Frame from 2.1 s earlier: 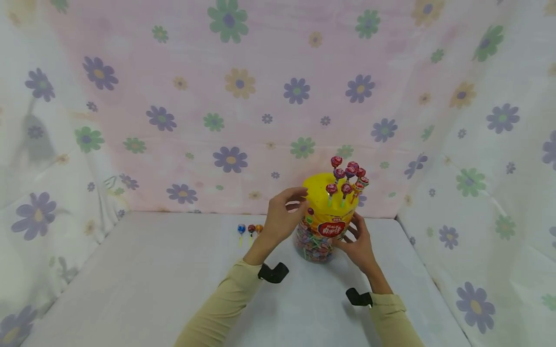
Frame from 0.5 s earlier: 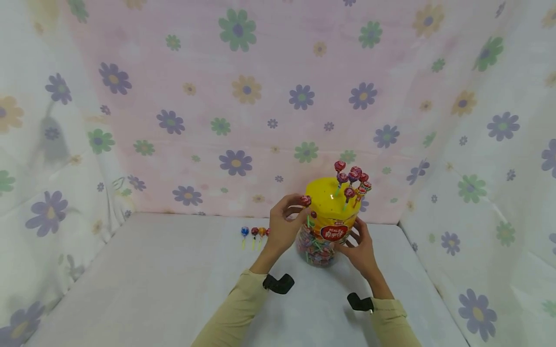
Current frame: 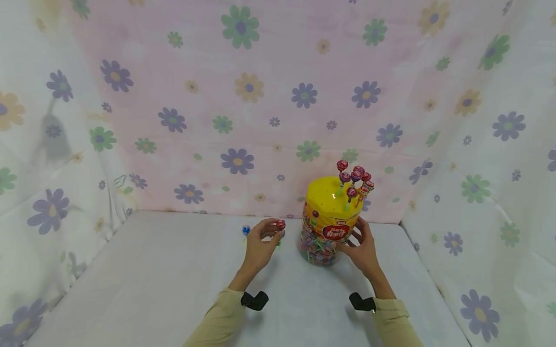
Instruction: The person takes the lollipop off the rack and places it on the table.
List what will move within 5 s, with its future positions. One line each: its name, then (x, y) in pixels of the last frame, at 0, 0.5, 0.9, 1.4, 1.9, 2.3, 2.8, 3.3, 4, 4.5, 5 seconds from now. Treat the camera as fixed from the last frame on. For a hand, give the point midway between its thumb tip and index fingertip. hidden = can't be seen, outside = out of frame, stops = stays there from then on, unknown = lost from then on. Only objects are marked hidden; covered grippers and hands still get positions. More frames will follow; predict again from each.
dark red lollipop with green stick: (281, 226) (242, 236) (236, 228) stops
red lollipop with yellow stick: (342, 166) (342, 166) (342, 166) (342, 166) (342, 166) (342, 166) (342, 166) (342, 160) (306, 182) (278, 213) (244, 235)
left hand: (276, 226) (238, 236) (230, 229) (233, 231) (255, 206) (299, 188) (330, 169) (335, 163) (302, 186) (273, 216) (239, 238)

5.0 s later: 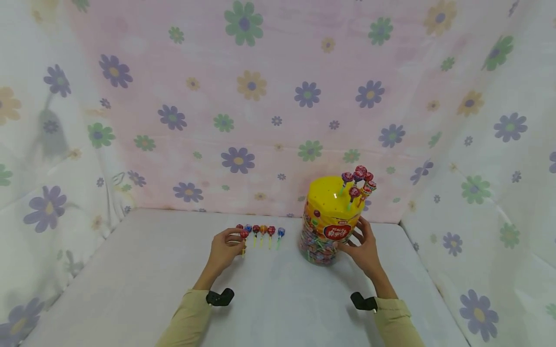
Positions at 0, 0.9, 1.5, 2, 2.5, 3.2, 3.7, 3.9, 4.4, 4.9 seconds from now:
red lollipop with yellow stick: (244, 234) (230, 227) stops
purple lollipop with green stick: (347, 177) (347, 177) (347, 177) (347, 177) (347, 177) (347, 177) (346, 178) (345, 172) (313, 195) (285, 233)
left hand: (239, 237) (223, 229) (222, 231) (238, 233) (287, 205) (336, 182) (343, 179) (341, 174) (310, 196) (280, 234)

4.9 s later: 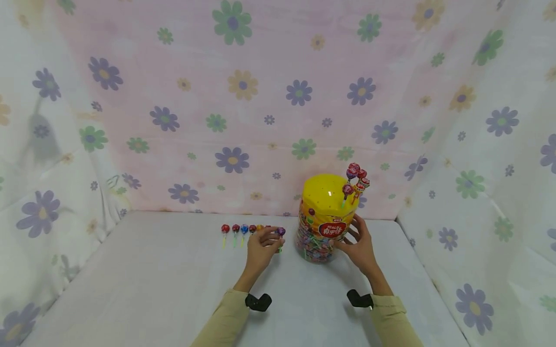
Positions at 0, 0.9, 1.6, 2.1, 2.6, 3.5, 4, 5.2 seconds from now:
purple lollipop with green stick: (281, 231) (271, 242) stops
dark red lollipop with green stick: (347, 189) (347, 189) (347, 189) (347, 189) (349, 191) (327, 200) (287, 227) (260, 242)
left hand: (276, 233) (266, 244) (287, 223) (331, 197) (343, 194) (323, 203) (283, 229) (255, 243)

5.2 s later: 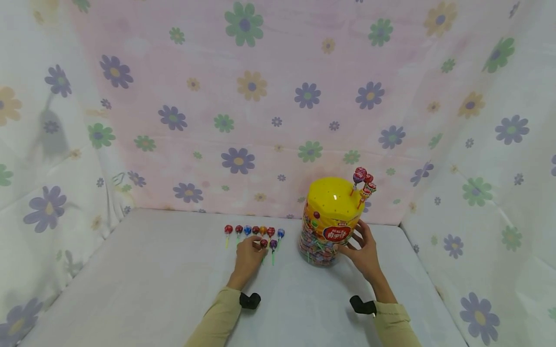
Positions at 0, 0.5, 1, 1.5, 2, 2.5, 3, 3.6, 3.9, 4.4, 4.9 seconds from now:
purple lollipop with red stick: (358, 177) (358, 177) (358, 177) (358, 177) (358, 176) (332, 192) (287, 219) (253, 242) (252, 242) (258, 243) (258, 243)
left hand: (258, 244) (273, 231) (320, 200) (349, 181) (352, 177) (326, 193) (281, 221) (248, 243) (248, 244) (252, 244) (260, 234)

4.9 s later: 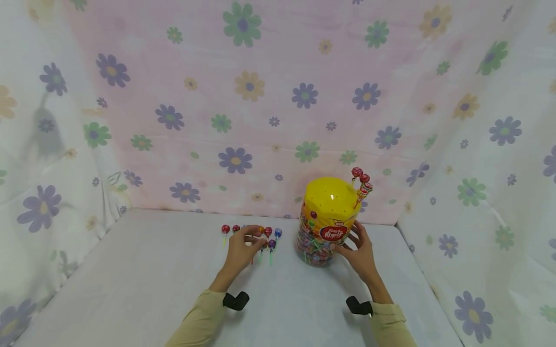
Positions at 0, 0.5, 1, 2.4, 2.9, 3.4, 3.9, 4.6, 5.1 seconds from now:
orange lollipop with red stick: (364, 190) (364, 190) (364, 190) (345, 200) (310, 229) (268, 250) (247, 247) (246, 243) hidden
left hand: (257, 234) (292, 213) (339, 199) (340, 202) (305, 229) (264, 250) (242, 247) (242, 243) (249, 236)

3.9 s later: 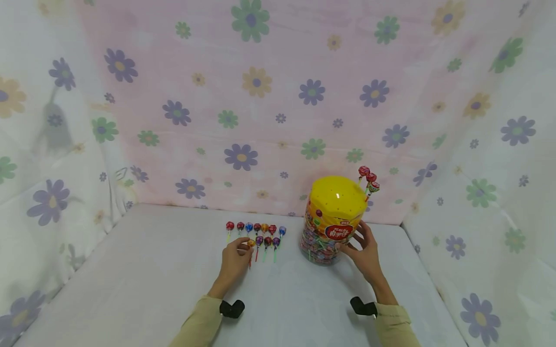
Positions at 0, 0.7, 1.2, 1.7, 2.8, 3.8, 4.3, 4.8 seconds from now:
pinkish red lollipop: (364, 172) (364, 172) (364, 172) (364, 172) (363, 173) (336, 184) (287, 224) (248, 244)
left hand: (247, 244) (246, 240) (254, 233) (303, 201) (358, 172) (331, 186) (283, 225) (245, 244)

